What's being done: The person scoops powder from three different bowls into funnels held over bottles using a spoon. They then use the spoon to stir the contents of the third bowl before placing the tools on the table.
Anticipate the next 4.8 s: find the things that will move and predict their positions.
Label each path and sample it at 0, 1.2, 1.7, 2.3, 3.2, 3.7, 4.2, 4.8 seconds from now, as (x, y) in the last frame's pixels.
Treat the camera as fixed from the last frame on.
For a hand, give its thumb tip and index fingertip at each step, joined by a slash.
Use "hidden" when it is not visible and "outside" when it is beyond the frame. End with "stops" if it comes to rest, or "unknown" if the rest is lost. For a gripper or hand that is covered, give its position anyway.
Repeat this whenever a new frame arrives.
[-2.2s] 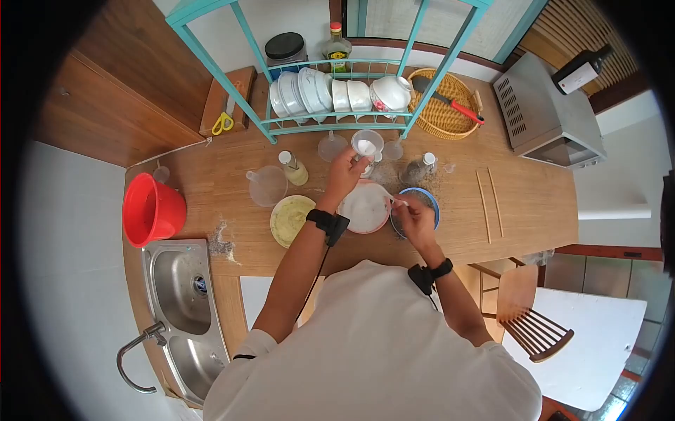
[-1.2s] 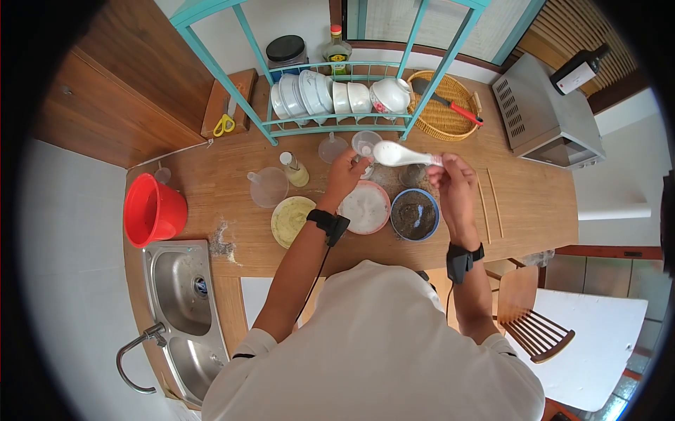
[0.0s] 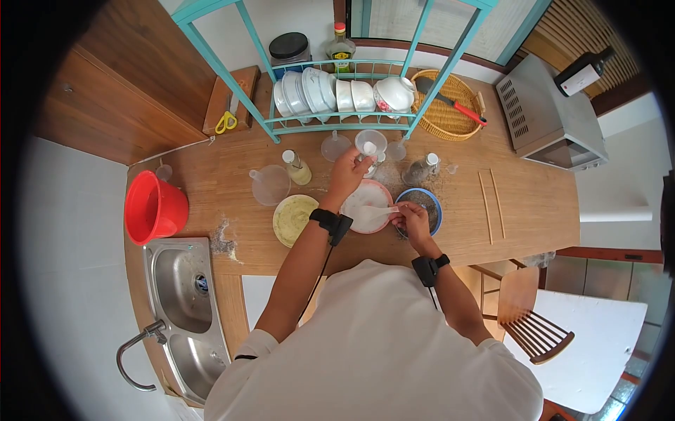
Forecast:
white plastic spoon: (377, 213) (413, 171) (381, 214) (406, 158) (383, 193) (374, 207) (404, 170) (414, 165)
right hand: (400, 205)/(393, 207) (437, 183)/(433, 173) (397, 209)/(391, 210) (450, 160)/(437, 159) (395, 200)/(389, 196) (399, 202)/(391, 203) (445, 167)/(434, 169) (440, 176)/(436, 168)

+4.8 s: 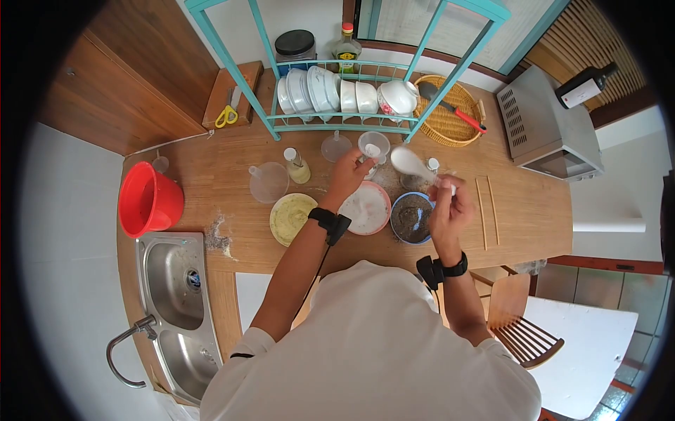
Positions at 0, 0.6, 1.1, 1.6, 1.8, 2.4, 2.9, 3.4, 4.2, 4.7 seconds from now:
white plastic spoon: (418, 169) (378, 209) (386, 203) (395, 144) (412, 146) (376, 212) (378, 212) (409, 147) (404, 206) (398, 213)
right hand: (443, 181)/(438, 173) (389, 211)/(382, 210) (422, 198)/(411, 198) (423, 154)/(414, 149) (433, 171)/(428, 163) (391, 215)/(384, 213) (408, 210)/(398, 210) (453, 158)/(440, 154) (433, 210)/(425, 208) (420, 215)/(412, 214)

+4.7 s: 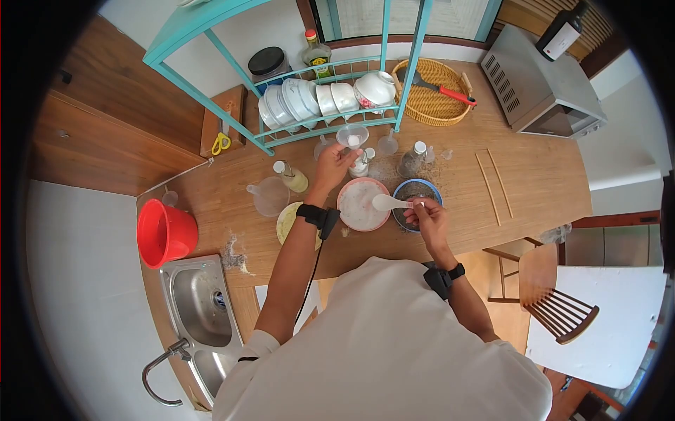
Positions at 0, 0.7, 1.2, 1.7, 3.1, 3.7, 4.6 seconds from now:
white plastic spoon: (394, 203) (384, 206) (381, 211) (380, 211) (381, 208) (376, 134) (397, 211)
right hand: (416, 201)/(409, 202) (395, 209)/(389, 208) (401, 213)/(396, 214) (398, 215)/(393, 219) (403, 211)/(395, 211) (408, 151)/(397, 149) (423, 217)/(414, 218)

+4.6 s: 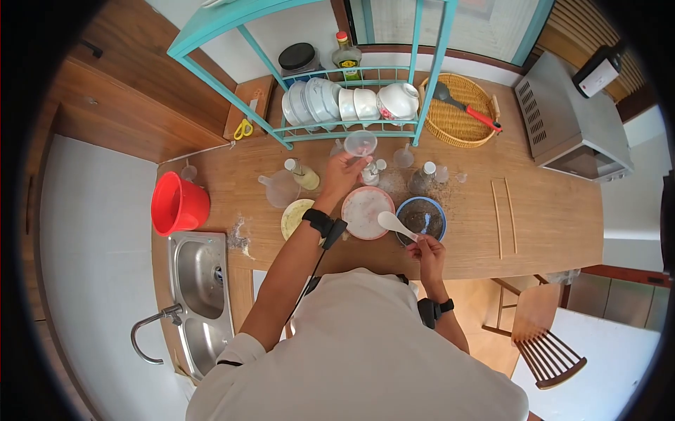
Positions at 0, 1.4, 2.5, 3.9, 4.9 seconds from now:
white plastic spoon: (398, 226) (387, 223) (386, 221) stops
small clear funnel: (361, 144) (339, 179) (340, 186) stops
white bottle cap: (381, 164) (381, 164) (381, 164) (367, 164) (366, 162)
left hand: (371, 160)/(371, 152) (335, 189)/(328, 184) (377, 175)/(378, 159) (369, 171)/(364, 156) (365, 170)/(360, 156)
right hand: (421, 237)/(413, 236) (407, 233)/(400, 231) (405, 230)/(400, 229) stops

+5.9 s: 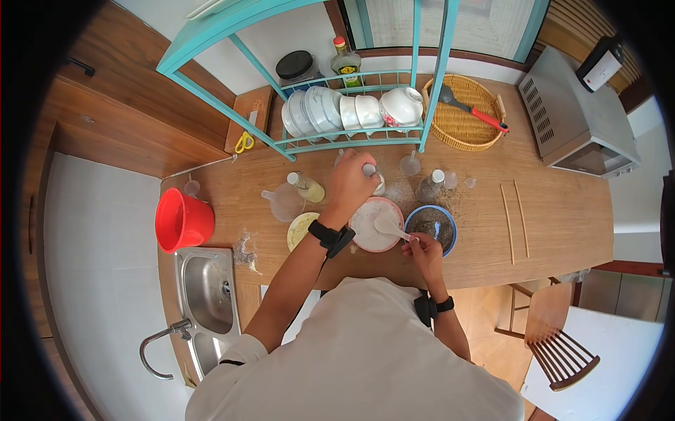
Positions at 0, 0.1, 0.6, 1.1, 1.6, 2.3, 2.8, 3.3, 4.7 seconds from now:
white plastic spoon: (392, 228) (392, 228) (391, 229) (391, 234) (382, 235) (358, 228) (361, 229) (365, 228) (324, 234)
large clear funnel: (286, 202) (286, 202) (286, 202) (286, 202) (286, 202) (294, 198) (279, 206) (251, 219) (317, 151)
white bottle cap: (293, 178) (293, 178) (293, 178) (295, 177) (313, 177) (316, 184) stops
left hand: (372, 175)/(371, 162) (374, 175)/(372, 161) (344, 187)/(334, 169) (302, 191)/(292, 175) (310, 193)/(307, 170) (268, 202)/(263, 190) (238, 229)/(240, 227) (249, 243)/(252, 235) (291, 179)/(289, 170)
right hand: (413, 238)/(408, 236) (413, 238)/(408, 236) (409, 238)/(405, 236) (405, 244)/(403, 238) (395, 244)/(395, 237) (360, 230)/(363, 224) (363, 233)/(367, 231) (370, 232)/(373, 229) (337, 229)/(333, 231)

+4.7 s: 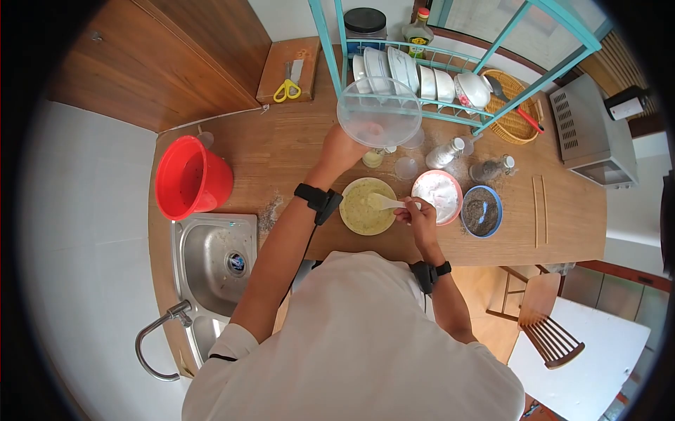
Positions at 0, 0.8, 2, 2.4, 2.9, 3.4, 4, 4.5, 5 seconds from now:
white plastic spoon: (390, 203) (406, 125) (391, 203) (423, 140) (452, 167) (388, 219) (416, 187) (421, 126) (393, 204)
right hand: (408, 198)/(400, 200) (437, 137)/(428, 131) (414, 197)/(404, 200) (461, 148)/(447, 146) (470, 195)/(464, 182) (399, 220)/(396, 219) (451, 184)/(439, 182) (439, 162)/(435, 147) (396, 206)/(394, 198)

